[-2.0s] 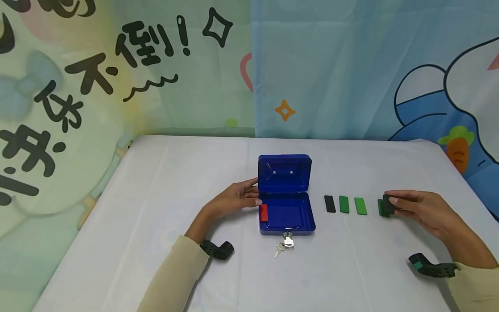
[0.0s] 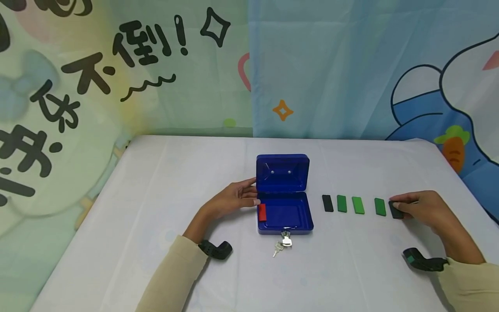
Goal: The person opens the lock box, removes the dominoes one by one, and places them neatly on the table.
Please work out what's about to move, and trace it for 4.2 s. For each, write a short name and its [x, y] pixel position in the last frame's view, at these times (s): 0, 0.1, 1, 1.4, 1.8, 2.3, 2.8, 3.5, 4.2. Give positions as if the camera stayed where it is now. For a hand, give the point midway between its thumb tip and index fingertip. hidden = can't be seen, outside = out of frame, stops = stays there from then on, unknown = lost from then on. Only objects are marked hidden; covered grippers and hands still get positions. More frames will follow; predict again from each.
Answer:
right hand: [399, 202] [400, 201] [400, 202] [403, 198] [405, 192] [389, 187] [374, 185] [348, 184] [319, 183]

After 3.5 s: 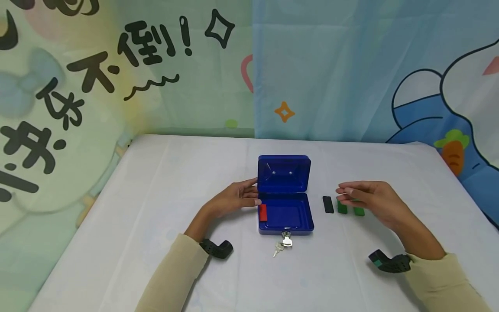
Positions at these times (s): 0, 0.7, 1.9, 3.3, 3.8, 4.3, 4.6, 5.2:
right hand: [349, 186] [320, 185] [287, 200] [276, 209] [275, 212] [273, 214] [274, 212] [279, 205]

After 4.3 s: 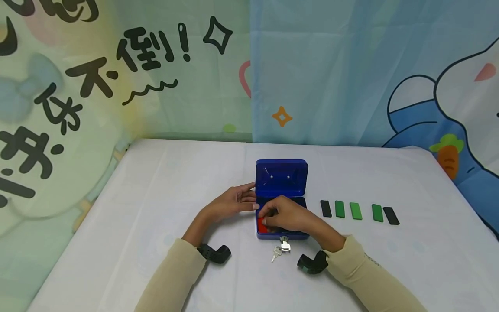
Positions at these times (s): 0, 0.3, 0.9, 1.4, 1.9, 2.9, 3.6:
red domino: [264, 224] [264, 224] [269, 218] [287, 218] [305, 221] [341, 226] [384, 210]
right hand: [271, 218] [271, 216] [277, 208] [294, 207] [311, 211] [345, 214] [386, 197]

